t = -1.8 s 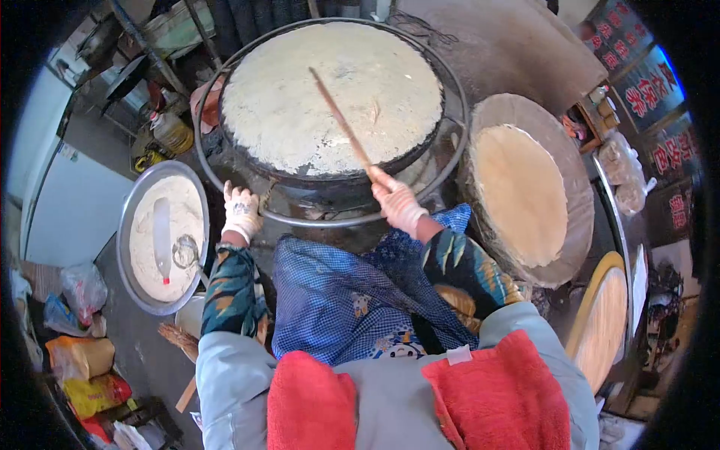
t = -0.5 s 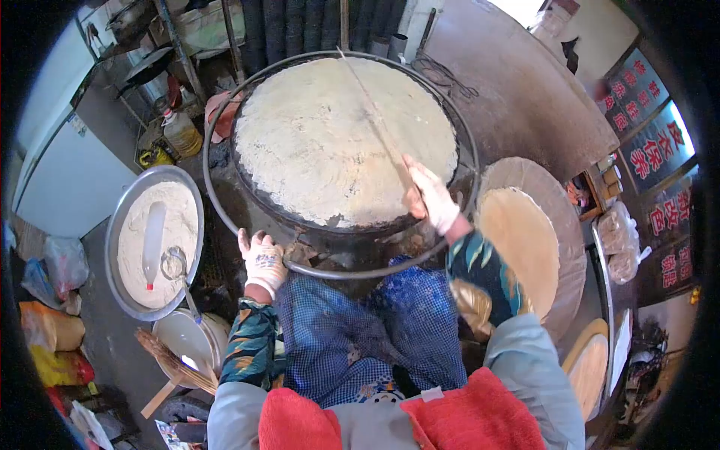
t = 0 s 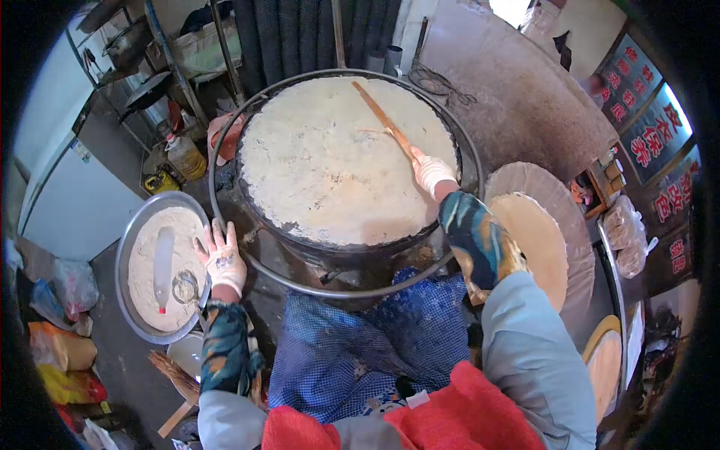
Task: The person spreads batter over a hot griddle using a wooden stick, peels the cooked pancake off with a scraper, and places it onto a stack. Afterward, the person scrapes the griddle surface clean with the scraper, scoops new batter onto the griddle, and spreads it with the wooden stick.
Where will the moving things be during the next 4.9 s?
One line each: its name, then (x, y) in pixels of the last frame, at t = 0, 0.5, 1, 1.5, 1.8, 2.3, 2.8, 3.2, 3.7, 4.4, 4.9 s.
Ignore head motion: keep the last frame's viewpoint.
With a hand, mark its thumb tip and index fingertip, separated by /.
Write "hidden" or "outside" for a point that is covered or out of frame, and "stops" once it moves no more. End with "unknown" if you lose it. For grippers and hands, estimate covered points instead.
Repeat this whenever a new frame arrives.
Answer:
short pointed wooden spreading stick: (386, 121) (376, 137) (406, 137) (437, 122) (453, 176) (381, 237) (262, 411) (241, 416) (241, 416) hidden hidden
long flat wooden spreading stick: (236, 409) (236, 409) (236, 409) (236, 409) (236, 409) (236, 409) (236, 409) (249, 430) (311, 401) (446, 246) (327, 232)
left hand: (230, 253)/(228, 225) (344, 303)/(336, 287) (256, 266)/(257, 263) (227, 224)/(228, 209) (234, 229)/(237, 221) (380, 305)/(376, 302) (382, 370)/(381, 356) (365, 379)/(366, 369) (419, 378)/(422, 362) (447, 236)/(445, 205) (323, 216)/(315, 184)
right hand: (416, 161)/(414, 151) (431, 191)/(424, 180) (444, 181)/(442, 175) (461, 163)/(460, 154) (480, 244)/(478, 228) (436, 331)/(401, 318) (313, 424)/(315, 427) (247, 449)/(262, 441) (494, 428)/(476, 417) (485, 324)/(473, 310) (384, 297)/(378, 275)

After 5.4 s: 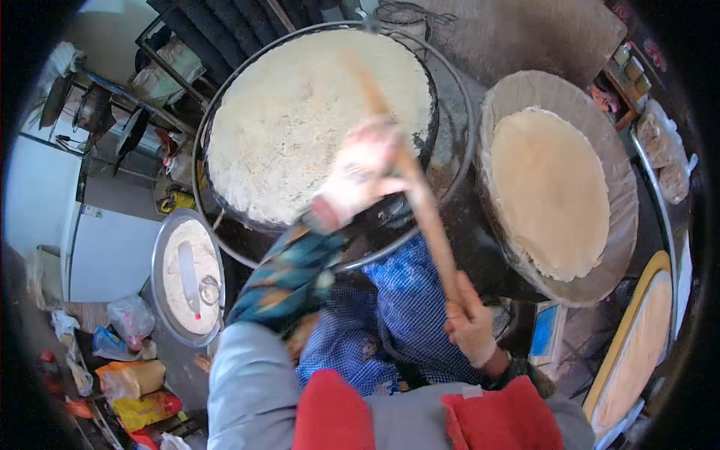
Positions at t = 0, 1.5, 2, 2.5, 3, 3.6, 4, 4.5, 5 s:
long flat wooden spreading stick: (411, 180) (266, 256) (425, 218) (299, 189) (361, 191) (318, 170) (289, 267) (417, 233) (286, 249)
left hand: (409, 190)/(394, 129) (366, 301)/(356, 280) (413, 181)/(408, 135) (283, 173)/(267, 145) (352, 185)/(329, 129) (298, 154)/(280, 134) (270, 260)/(238, 227) (400, 216)/(390, 171) (257, 235)/(231, 207)
right hand: (452, 304)/(458, 274) (341, 319)/(334, 294) (442, 306)/(436, 283) (344, 256)/(337, 234) (415, 303)/(416, 271) (367, 228)/(350, 215) (360, 324)/(352, 297) (465, 327)/(448, 306) (341, 309)/(335, 288)

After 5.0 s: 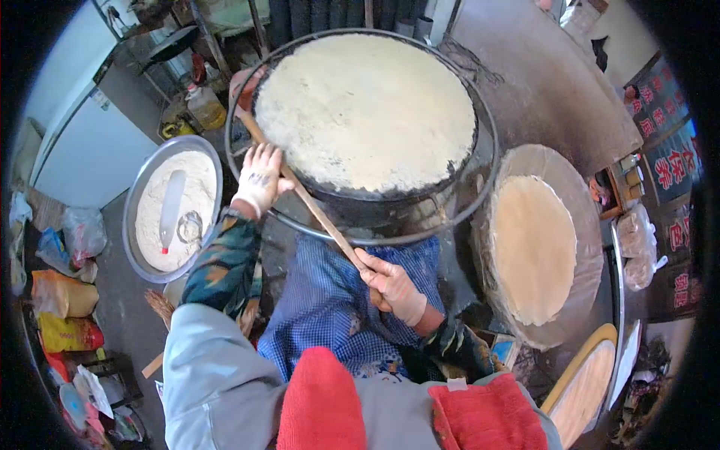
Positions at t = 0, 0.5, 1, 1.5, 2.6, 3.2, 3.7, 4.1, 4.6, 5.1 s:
long flat wooden spreading stick: (313, 208) (317, 151) (409, 203) (385, 170) (324, 218) (460, 184) (361, 127) (296, 191) (452, 211) (364, 186)
large thin pale pancake: (364, 111) (372, 110) (373, 108) (373, 108) (383, 116) (372, 113) stops
left hand: (293, 184)/(279, 148) (308, 237)/(298, 224) (415, 210)/(407, 159) (372, 154)/(364, 124) (408, 263)/(405, 237) (451, 163)/(450, 132) (349, 114)/(339, 90) (278, 173)/(264, 138) (443, 187)/(444, 155) (350, 169)/(339, 138)
right hand: (367, 274)/(360, 256) (355, 254)/(356, 231) (439, 330)/(438, 308) (429, 251)/(416, 235) (382, 305)/(378, 284) (481, 261)/(468, 247) (403, 185)/(389, 175) (346, 256)/(341, 239) (470, 298)/(456, 282) (418, 273)/(402, 256)

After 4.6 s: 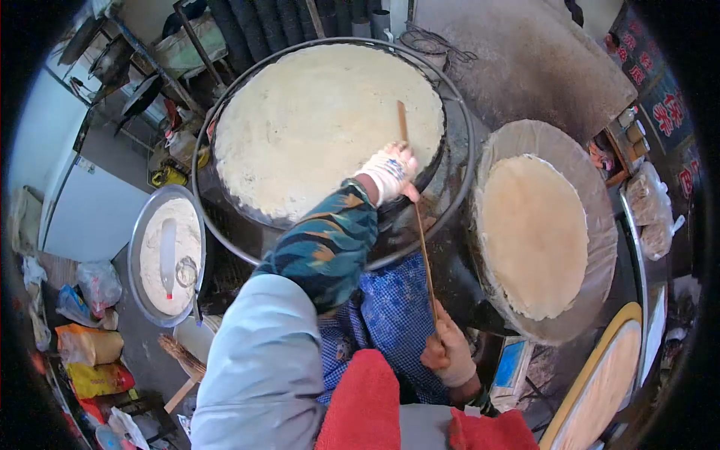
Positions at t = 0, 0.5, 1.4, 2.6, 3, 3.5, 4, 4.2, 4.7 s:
long flat wooden spreading stick: (420, 225) (325, 217) (428, 239) (267, 215) (437, 148) (259, 358) hidden hidden hidden
left hand: (411, 197)/(407, 160) (308, 198)/(292, 168) (420, 210)/(416, 173) (235, 255)/(236, 234) (322, 273)/(314, 276) (352, 351)/(342, 335) (323, 320)/(300, 294) (324, 316)/(304, 291) (333, 316)/(316, 292)
right hand: (445, 323)/(432, 304) (382, 303)/(366, 285) (449, 334)/(438, 314) (330, 275)/(322, 249) (454, 229)/(456, 213) (295, 396)/(294, 374) (363, 395)/(372, 359) (474, 367)/(496, 355) (494, 367)/(524, 361)

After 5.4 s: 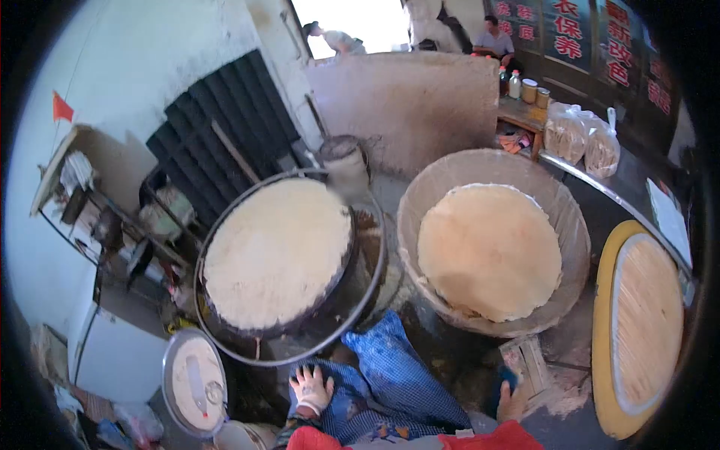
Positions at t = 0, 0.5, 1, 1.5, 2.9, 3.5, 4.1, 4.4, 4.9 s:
blue scraper: (505, 386) (314, 353) (303, 317) (309, 318) (288, 325) (277, 320) (285, 325) (255, 325) (242, 313)
large thin pale pancake: (277, 252) (277, 252) (277, 252) (267, 266) (261, 261) (261, 261) (268, 258) (265, 250) (257, 251)
round rotating griddle with metal ring: (285, 262) (285, 262) (285, 262) (276, 275) (267, 274) (267, 274) (278, 268) (284, 266) (284, 266)
left hand: (332, 380)/(315, 367) (313, 380)/(294, 365) (202, 345)/(189, 328) (256, 365)/(251, 366) (313, 397)/(300, 376) (200, 345)/(186, 337) (275, 367)/(271, 371) (324, 393)/(319, 379) (305, 394)/(292, 378)
right hand: (500, 386)/(510, 379) (327, 349)/(314, 340) (311, 313)/(302, 309) (313, 316)/(311, 313) (297, 316)/(294, 313) (279, 308)/(280, 308) (286, 315)/(288, 315) (266, 317)/(264, 316) (253, 312)/(249, 308)

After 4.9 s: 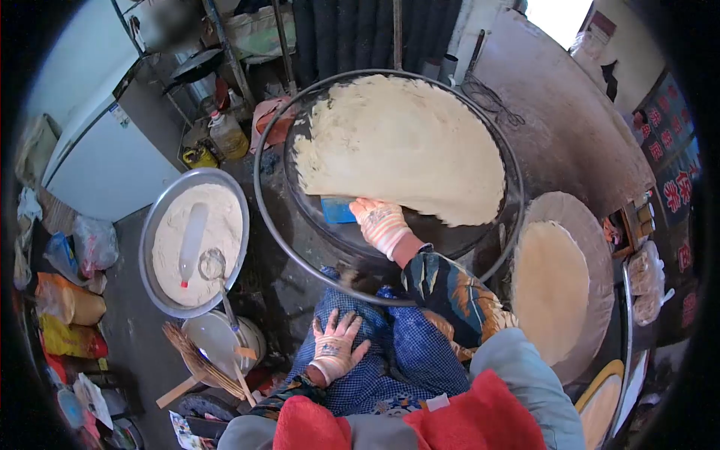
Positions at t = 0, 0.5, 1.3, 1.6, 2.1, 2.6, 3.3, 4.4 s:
blue scraper: (341, 209) (335, 197) (337, 196) (343, 180) (432, 227) (506, 270) (505, 342) (444, 225)
large thin pale pancake: (399, 146) (393, 145) (400, 146) (401, 141) (411, 144) (407, 165) (407, 165) (412, 151)
left hand: (367, 346)/(359, 319) (337, 312)/(329, 286) (402, 328)/(397, 315) (388, 356)/(385, 336) (369, 335)/(360, 315) (367, 336)/(360, 316) (302, 282)/(295, 255) (354, 222)/(347, 186)
right hand: (360, 217)/(354, 208) (355, 206)/(351, 199) (356, 204)/(353, 192) (363, 182)/(360, 164) (402, 153)/(402, 145) (517, 289)/(516, 272) (505, 360)/(511, 344) (462, 241)/(459, 225)

